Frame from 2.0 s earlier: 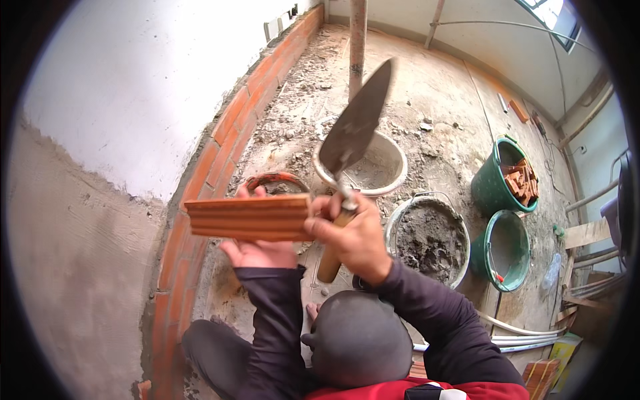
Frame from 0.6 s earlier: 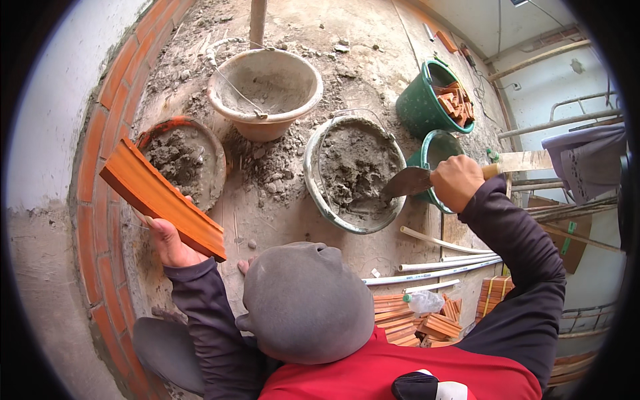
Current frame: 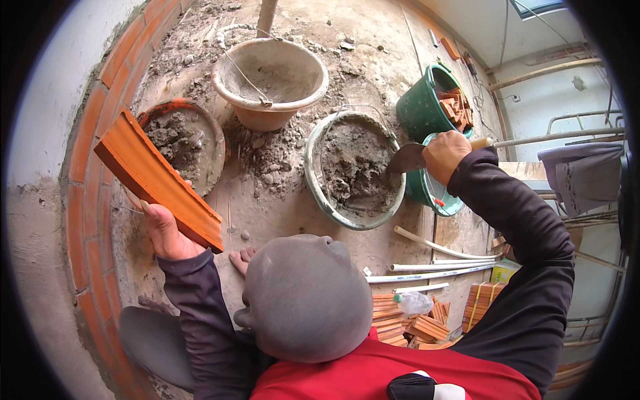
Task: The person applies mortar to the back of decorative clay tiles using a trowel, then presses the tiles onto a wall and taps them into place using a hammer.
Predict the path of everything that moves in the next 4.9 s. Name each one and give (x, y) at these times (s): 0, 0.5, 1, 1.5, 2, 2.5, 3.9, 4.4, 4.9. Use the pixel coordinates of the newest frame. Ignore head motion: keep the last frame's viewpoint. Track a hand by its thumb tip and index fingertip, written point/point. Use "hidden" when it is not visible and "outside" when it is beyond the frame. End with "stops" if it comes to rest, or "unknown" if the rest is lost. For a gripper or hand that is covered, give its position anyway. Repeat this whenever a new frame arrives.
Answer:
orange ribbed clay tile: (155, 185) (153, 184) (165, 180) (158, 183) (156, 179) (142, 191) (126, 189) (107, 136) (88, 174)
steel trowel with wooden handle: (408, 158) (400, 189) (390, 195) (394, 198) (404, 186) (400, 162) (394, 180) (380, 212) (413, 249)
left hand: (147, 210)/(156, 173) (140, 210)/(146, 173) (151, 204)/(157, 169) (142, 206)/(152, 173) (140, 201)/(148, 169) (125, 214)/(135, 180) (104, 212)/(120, 176) (75, 156)/(103, 117) (63, 203)/(84, 152)
right hand: (436, 160)/(440, 161) (425, 193)/(431, 188) (414, 203)/(419, 196) (423, 217)/(425, 213) (436, 217)/(436, 205) (444, 189)/(444, 184) (437, 205)/(438, 202) (387, 245)/(386, 231) (414, 280)/(414, 271)

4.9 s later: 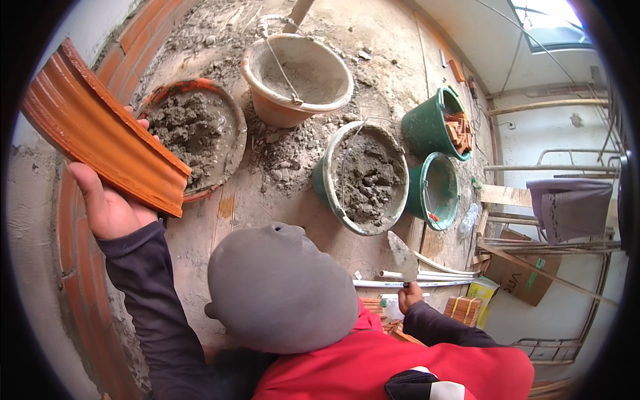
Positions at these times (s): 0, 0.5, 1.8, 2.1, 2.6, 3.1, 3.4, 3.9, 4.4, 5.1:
orange ribbed clay tile: (103, 138) (88, 117) (94, 165) (106, 155) (139, 118) (172, 112) (181, 105) (185, 108) (193, 109) (200, 113)
steel trowel with wooden handle: (404, 259) (405, 252) (313, 86) (304, 87) (326, 69) (403, 153) (394, 186) (400, 179) (389, 181) (417, 190)
left hand: (69, 168)/(101, 112) (54, 157)/(99, 89) (75, 207)/(99, 150) (81, 191)/(109, 139) (115, 147)/(143, 105) (150, 128)/(172, 94) (155, 121)/(181, 86) (159, 128)/(187, 87) (165, 128)/(192, 90) (172, 130)/(196, 92)
right hand: (403, 288)/(403, 279) (423, 274)/(423, 284) (330, 86)/(340, 80) (316, 91)/(329, 83) (358, 85)/(363, 89) (436, 178)/(441, 190) (418, 208)/(422, 209) (423, 204)/(428, 203) (414, 210)/(421, 205) (420, 230)/(426, 226)

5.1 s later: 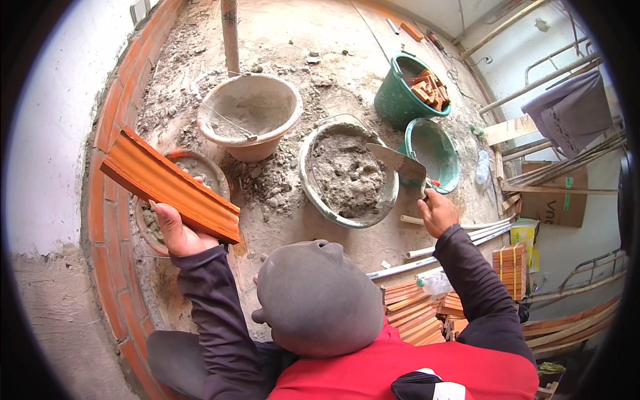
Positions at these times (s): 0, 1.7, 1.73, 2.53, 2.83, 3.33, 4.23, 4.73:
orange ribbed clay tile: (170, 188) (180, 188) (180, 188) (195, 185) (205, 183) (252, 180) (275, 180) (252, 187)
steel trowel with wooden handle: (402, 164) (381, 194) (382, 195) (373, 210) (385, 201) (354, 181) (298, 164) (275, 166)
left hand: (153, 211)/(163, 172) (165, 207)/(178, 171) (164, 207)/(178, 172) (180, 204)/(193, 172) (191, 200)/(200, 169) (235, 194)/(250, 165) (257, 191)/(273, 168) (220, 189)/(242, 170)
right hand: (420, 201)/(426, 195) (416, 192)/(418, 191) (417, 193)/(419, 191) (406, 213)/(410, 212) (414, 221)/(421, 226) (387, 246)/(379, 230) (360, 220)/(352, 210) (344, 200)/(350, 208)

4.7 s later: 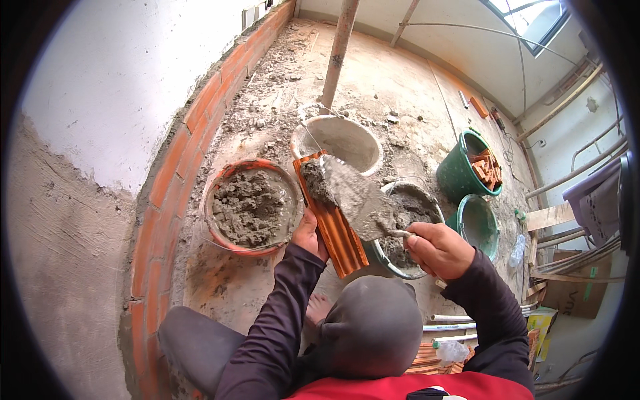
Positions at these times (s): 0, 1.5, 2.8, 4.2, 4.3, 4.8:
orange ribbed clay tile: (330, 215) (285, 204) (287, 205) (288, 206) (291, 206) (296, 207)
steel trowel with wooden handle: (362, 203) (419, 252) (424, 248) (436, 243) (433, 247) (425, 255)
left hand: (303, 207)/(325, 198) (254, 195)/(282, 180) (257, 197)/(285, 182) (260, 198)/(289, 185) (262, 198)/(291, 186) (269, 199)/(296, 188)
right hand: (410, 245)/(411, 254) (449, 263)/(452, 261) (452, 259)/(454, 258) (468, 249)/(470, 247) (467, 253)/(467, 252) (455, 257)/(453, 253)

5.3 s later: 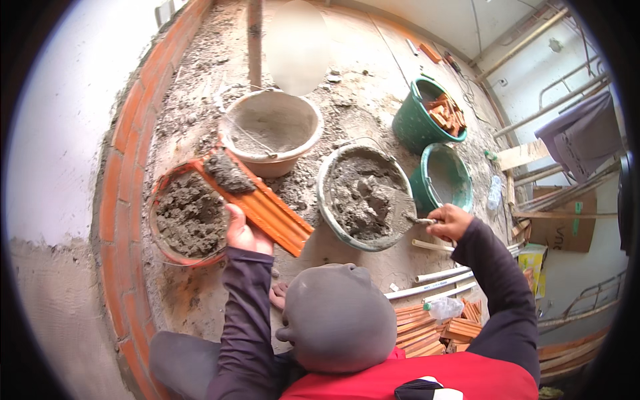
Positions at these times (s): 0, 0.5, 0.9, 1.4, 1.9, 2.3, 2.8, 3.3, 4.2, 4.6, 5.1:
orange ribbed clay tile: (256, 201) (273, 197) (271, 196) (265, 195) (229, 199) (223, 202) (231, 203) (234, 203) (262, 198) stops
steel trowel with wooden handle: (393, 210) (332, 200) (327, 195) (324, 191) (411, 193) (410, 201) (397, 217) (392, 222) (396, 212) (361, 224) (360, 227)
left hand: (225, 204)/(248, 182) (246, 205)/(266, 179) (243, 205)/(263, 178) (236, 204)/(257, 176) (195, 204)/(213, 181) (189, 209)/(203, 186) (196, 208)/(210, 184) (201, 207)/(213, 185) (237, 206)/(252, 184) (241, 206)/(259, 180) (236, 203)/(252, 179)
right hand: (432, 233)/(433, 235) (371, 264)/(367, 238) (365, 263)/(364, 233) (369, 260)/(365, 229) (455, 210)/(456, 203) (455, 204)/(455, 207) (430, 217)/(434, 219) (432, 221)/(431, 218) (435, 252)/(427, 252) (385, 281)/(386, 259) (380, 286)/(382, 261)

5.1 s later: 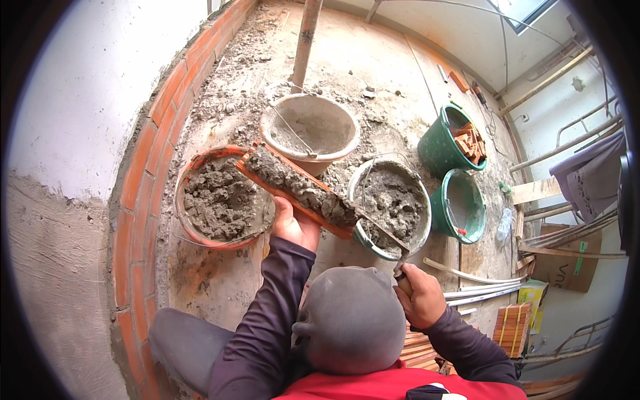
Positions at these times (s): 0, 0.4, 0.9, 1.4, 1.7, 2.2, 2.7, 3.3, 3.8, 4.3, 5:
orange ribbed clay tile: (297, 191) (293, 191) (249, 179) (258, 181) (250, 181) (227, 243) (169, 274) outside outside outside (144, 385)
steel trowel with wooden handle: (386, 233) (396, 210) (342, 218) (383, 224) (365, 169) (267, 225) (288, 163) (262, 204) (239, 234) hidden hidden
left hand: (273, 193)/(290, 173) (260, 188)/(285, 166) (219, 190)/(247, 153) (215, 186)/(245, 152) (202, 173)/(238, 149) (184, 232)/(212, 214) (135, 281)/(157, 251) unknown
right hand: (396, 291)/(402, 267) (398, 283)/(398, 265) (355, 255)/(354, 232) (396, 258)/(394, 245) (402, 236)/(400, 232) (327, 209)/(348, 212) (348, 158)/(355, 155) (284, 188)/(287, 181) (217, 202)/(216, 192) (122, 317)/(118, 301) (91, 308)/(93, 307)

